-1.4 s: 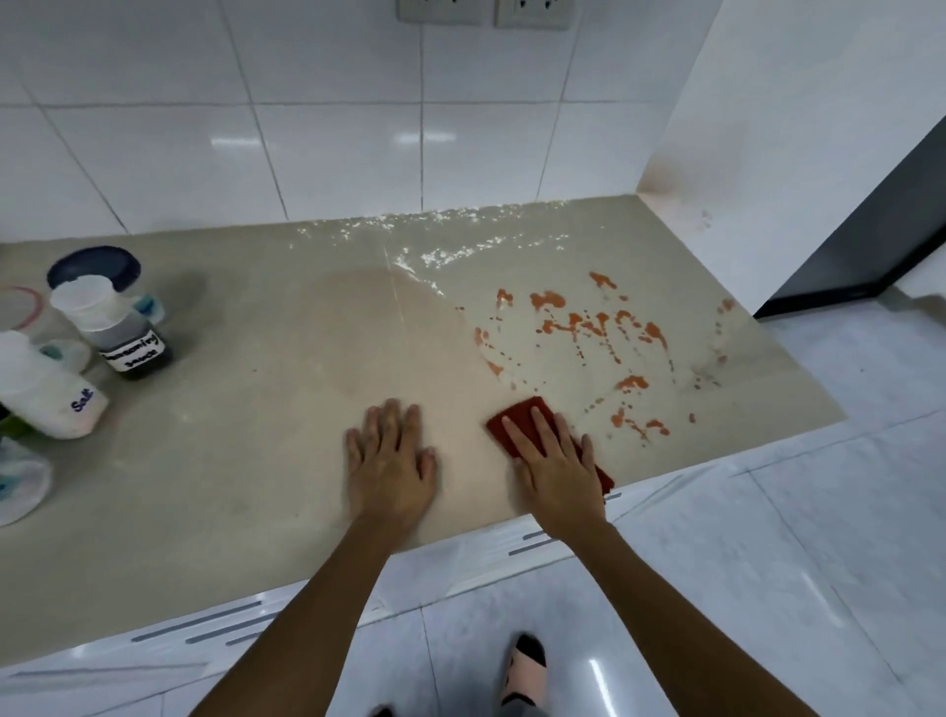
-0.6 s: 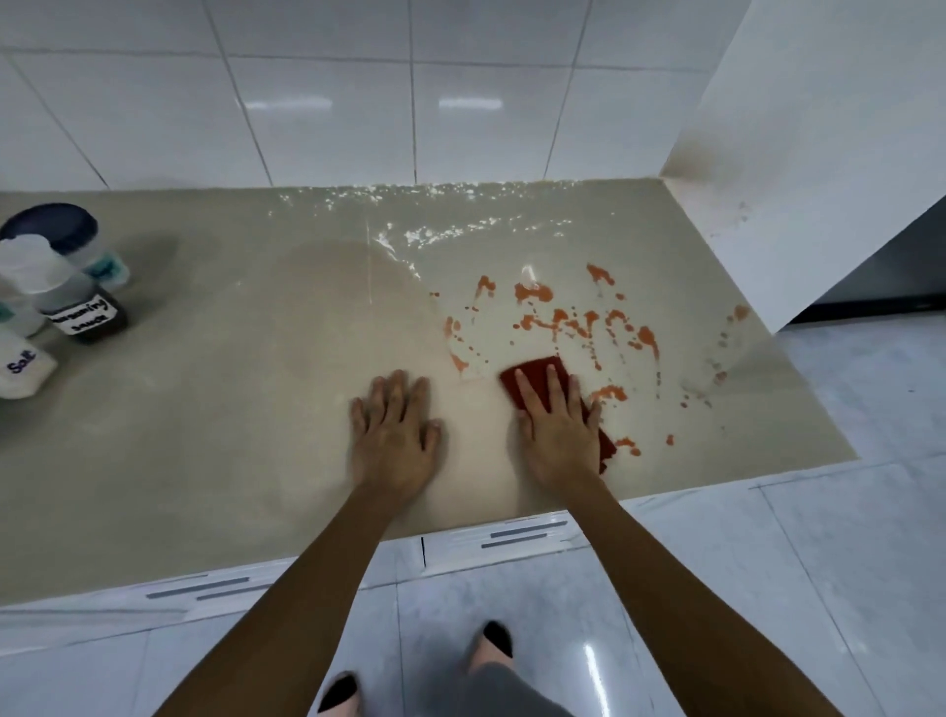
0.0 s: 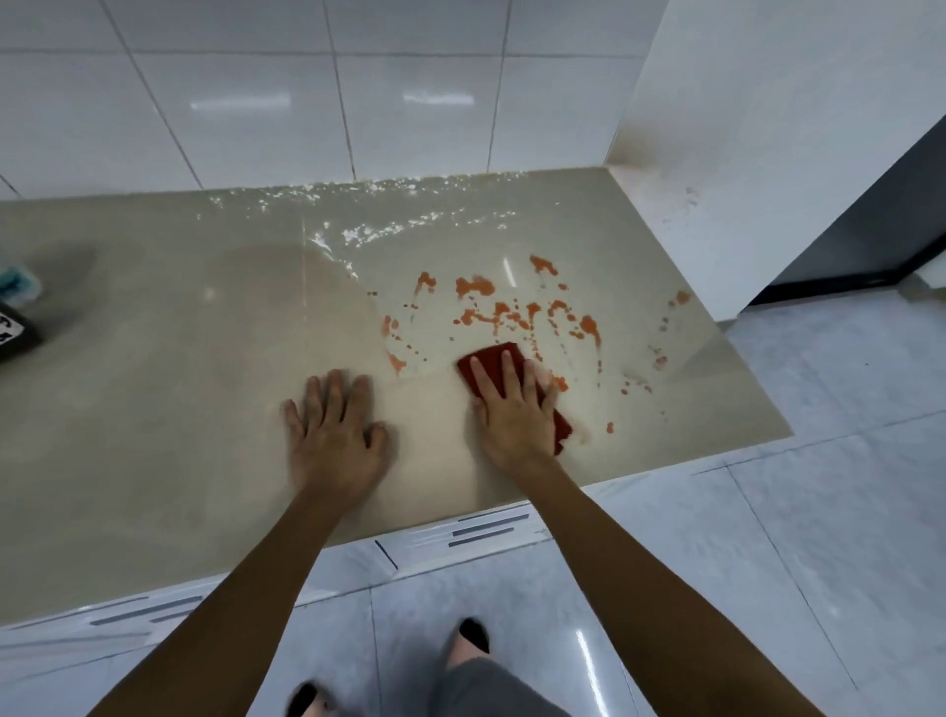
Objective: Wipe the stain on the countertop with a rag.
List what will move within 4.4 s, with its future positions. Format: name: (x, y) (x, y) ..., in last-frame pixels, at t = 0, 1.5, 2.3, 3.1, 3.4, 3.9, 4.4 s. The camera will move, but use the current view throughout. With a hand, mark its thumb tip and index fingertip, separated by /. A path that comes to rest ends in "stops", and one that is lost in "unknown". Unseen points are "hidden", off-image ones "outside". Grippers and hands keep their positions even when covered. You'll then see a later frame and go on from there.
dark red rag: (513, 396) (500, 369) (444, 381) (450, 336) (414, 351) (393, 307) (424, 309)
left hand: (375, 424)/(359, 378) (369, 414)/(341, 375) (327, 384)/(305, 349) (324, 382)/(303, 344) (322, 361)/(301, 323) (325, 340)/(305, 305) (325, 340)/(306, 310)
right hand: (476, 397)/(477, 357) (464, 371)/(462, 336) (416, 399)/(400, 366) (417, 337)/(414, 308) (382, 362)/(371, 332) (363, 314)/(352, 283) (394, 312)/(388, 280)

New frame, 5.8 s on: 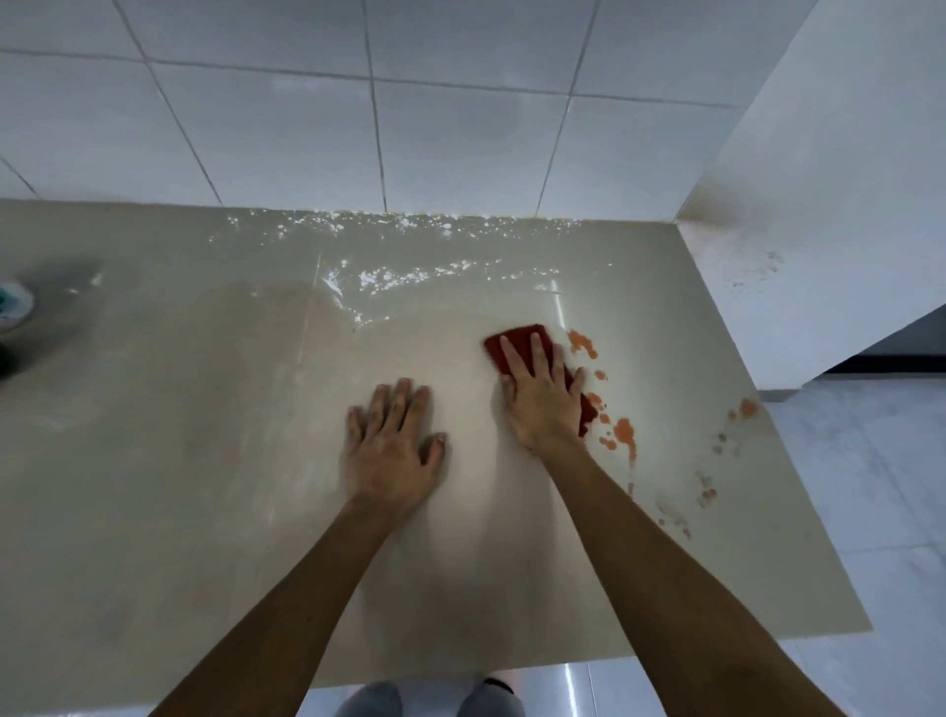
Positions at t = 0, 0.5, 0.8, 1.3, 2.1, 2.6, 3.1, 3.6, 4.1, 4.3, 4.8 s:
dark red rag: (540, 378) (548, 404) (586, 457) (623, 461) (626, 504) (681, 520) (744, 478) (779, 461) (738, 431) (696, 412) (643, 391)
left hand: (441, 435)/(420, 381) (441, 431)/(420, 386) (482, 442)/(464, 390) (479, 442)/(462, 391) (532, 464)/(516, 407) (530, 465)/(514, 409) (562, 464)/(546, 407) (578, 467)/(553, 412) (573, 467)/(549, 414) (578, 466)/(554, 411) (550, 433)/(518, 384)
right hand: (506, 374)/(507, 338) (516, 401)/(516, 364) (550, 446)/(557, 403) (586, 447)/(593, 407) (588, 487)/(595, 443) (641, 500)/(653, 457) (707, 454)/(729, 420) (744, 443)/(758, 406) (704, 420)/(709, 381) (658, 404)/(662, 365) (608, 390)/(604, 352)

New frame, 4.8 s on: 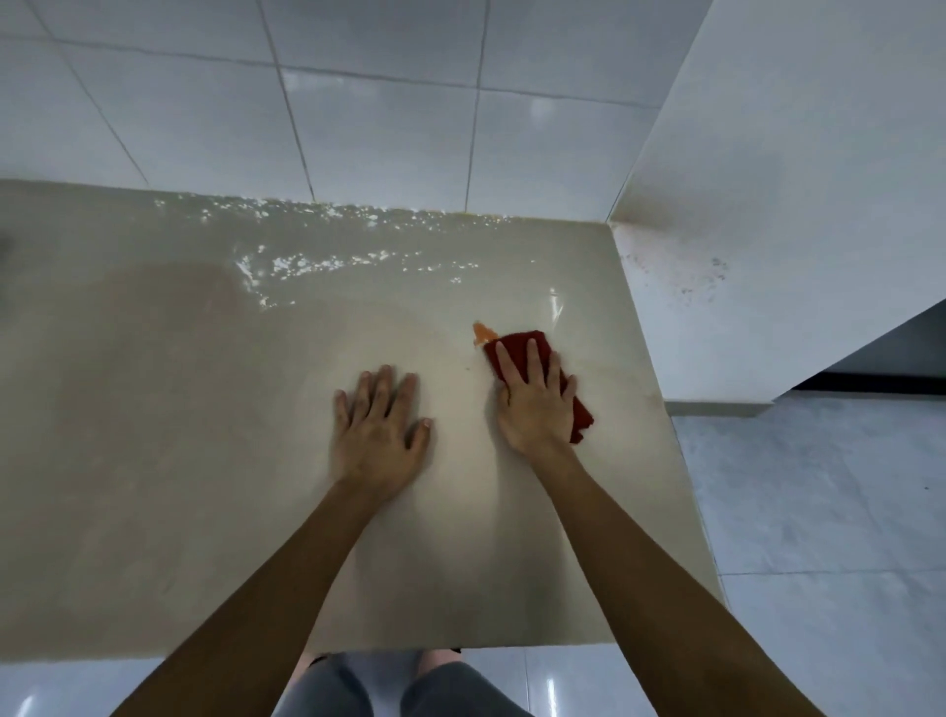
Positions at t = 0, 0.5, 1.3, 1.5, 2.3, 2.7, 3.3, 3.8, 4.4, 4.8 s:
dark red rag: (537, 384) (520, 352) (488, 370) (502, 341) (453, 333) (469, 284) (439, 271) (407, 266) (351, 283) (329, 268)
left hand: (426, 419)/(408, 371) (422, 414)/(406, 365) (407, 394)/(393, 348) (407, 395)/(392, 350) (367, 339)/(350, 299) (366, 338)/(351, 304) (367, 338)/(351, 303) (326, 315)/(312, 279) (216, 308)/(202, 282) (215, 307)/(198, 279)
right hand: (500, 382)/(502, 344) (486, 349)/(488, 315) (460, 382)/(447, 350) (474, 342)/(469, 312) (422, 339)/(415, 308) (438, 281)/(440, 253) (410, 272)/(406, 244) (376, 269)/(372, 240) (321, 287)/(314, 262) (298, 273)/(292, 243)

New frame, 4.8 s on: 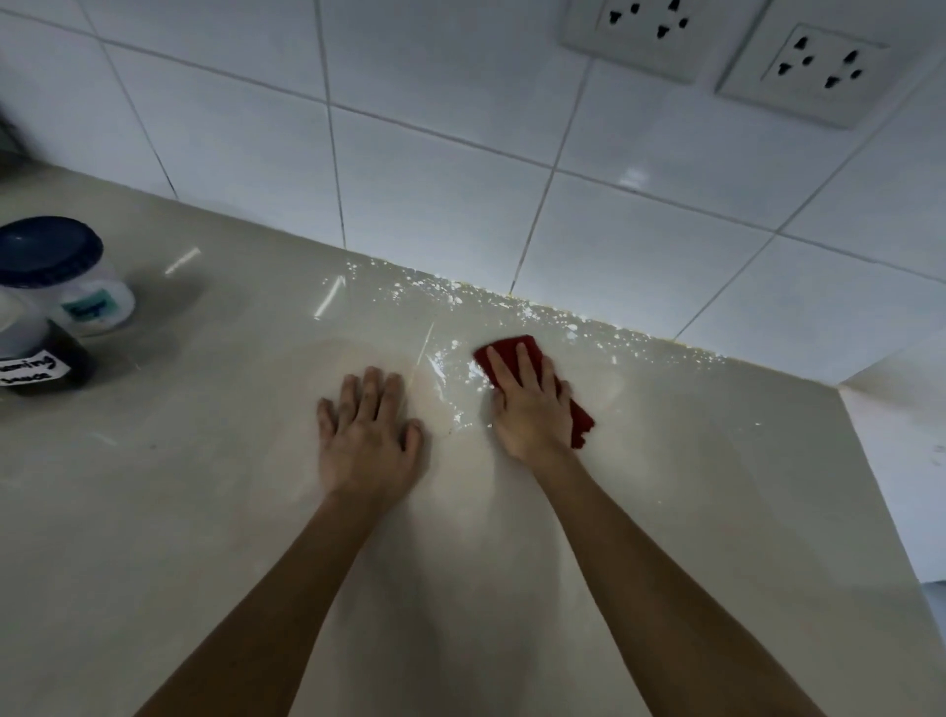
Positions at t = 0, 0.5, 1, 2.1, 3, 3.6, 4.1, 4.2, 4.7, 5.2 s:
dark red rag: (532, 389) (492, 361) (446, 359) (517, 467) (566, 511) (468, 449) (434, 394) (417, 351) (381, 310) (411, 322)
left hand: (412, 420)/(392, 375) (357, 399)/(342, 356) (352, 398)/(337, 353) (331, 430)/(332, 380) (334, 430)/(331, 382) (317, 431)/(311, 374) (271, 359)/(258, 315) (271, 356)/(257, 311) (269, 352)/(254, 307) (305, 348)/(279, 306)
right hand: (497, 388)/(493, 349) (456, 356)/(455, 321) (411, 358)/(406, 322) (481, 448)/(497, 401) (547, 501)/(558, 444) (446, 452)/(435, 409) (408, 390)/(406, 351) (392, 349)/(388, 305) (362, 312)/(352, 274) (391, 320)/(386, 280)

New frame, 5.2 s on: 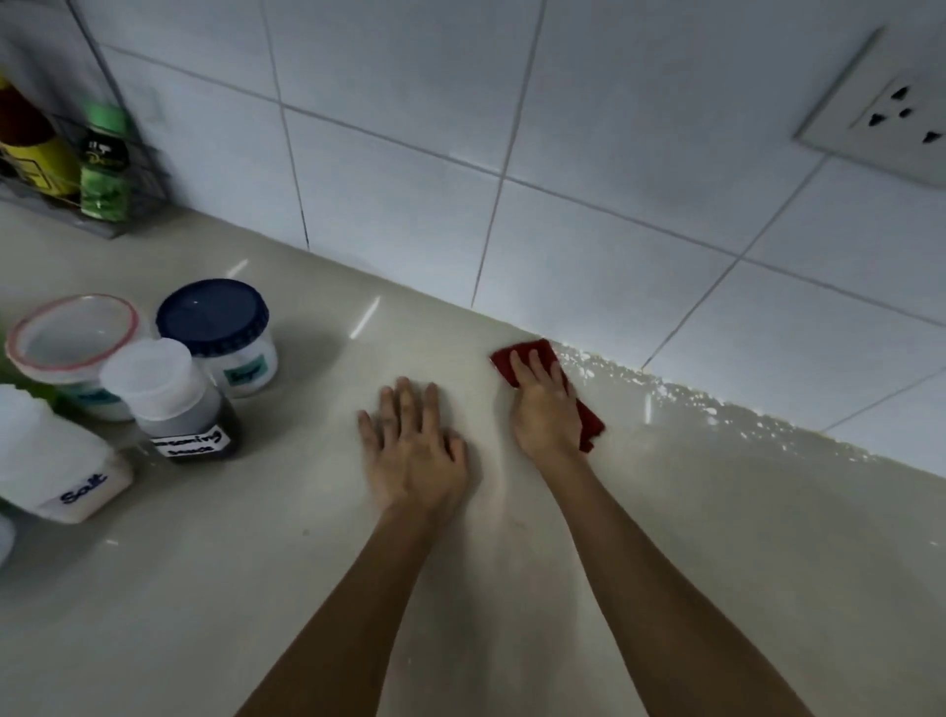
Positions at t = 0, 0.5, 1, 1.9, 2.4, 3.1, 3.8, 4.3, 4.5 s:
dark red rag: (547, 393) (583, 409) (620, 421) (621, 394) (675, 414) (734, 453) (725, 455) (744, 468) (786, 457)
left hand: (455, 424)/(426, 374) (471, 426)/(440, 377) (528, 426)/(509, 377) (533, 432)/(510, 382) (618, 453)/(591, 401) (615, 458)/(590, 405) (672, 473)/(641, 418) (668, 475)/(643, 415) (726, 486)/(695, 430)
right hand: (527, 390)/(521, 347) (560, 405)/(555, 360) (598, 414)/(591, 372) (603, 392)/(592, 352) (656, 409)/(644, 367) (712, 449)/(712, 402) (701, 453)/(690, 404) (720, 464)/(710, 414) (768, 460)/(758, 408)

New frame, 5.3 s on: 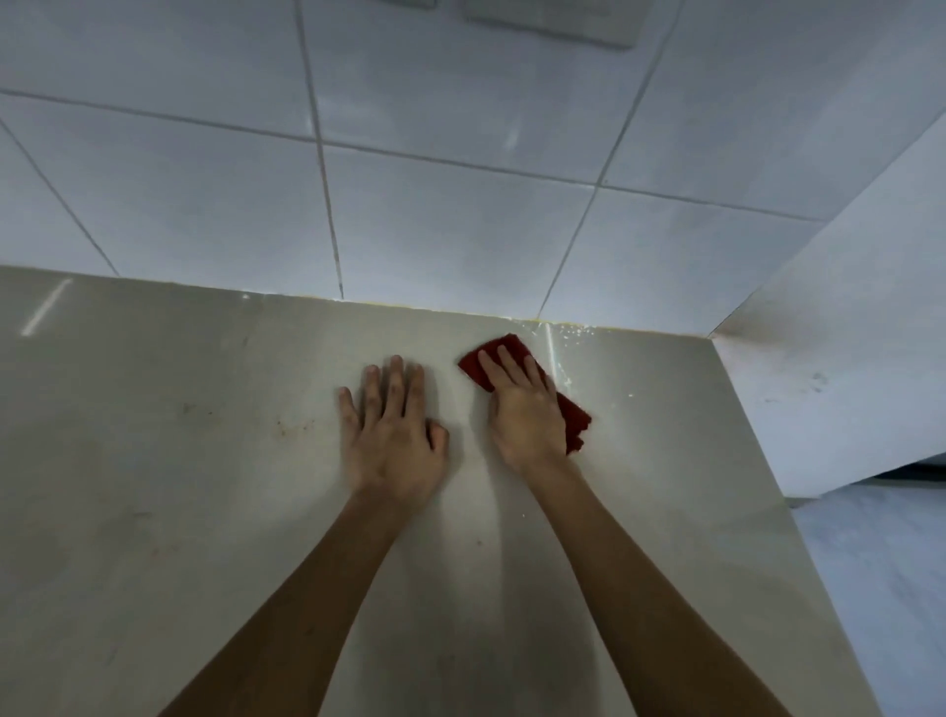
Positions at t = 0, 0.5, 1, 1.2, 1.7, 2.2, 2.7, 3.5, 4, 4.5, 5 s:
dark red rag: (525, 393) (538, 382) (559, 381) (618, 376) (642, 380) (667, 385) (669, 456) (761, 529) (745, 495) (672, 478) (605, 561)
left hand: (432, 411)/(407, 353) (472, 406)/(442, 355) (475, 406)/(448, 352) (530, 418)/(509, 365) (537, 424)/(508, 370) (539, 431)/(514, 373) (556, 508)/(520, 439) (611, 521)/(580, 450) (619, 521)/(583, 446) (597, 520)/(556, 446) (466, 582)/(424, 497)
right hand: (499, 390)/(485, 343) (514, 381)/(498, 334) (538, 381)/(518, 338) (600, 376)/(592, 329) (625, 374)/(616, 333) (646, 378)/(638, 338) (649, 449)/(635, 400) (738, 513)/(750, 456) (725, 484)/(715, 430) (647, 481)/(626, 431) (585, 576)/(541, 507)

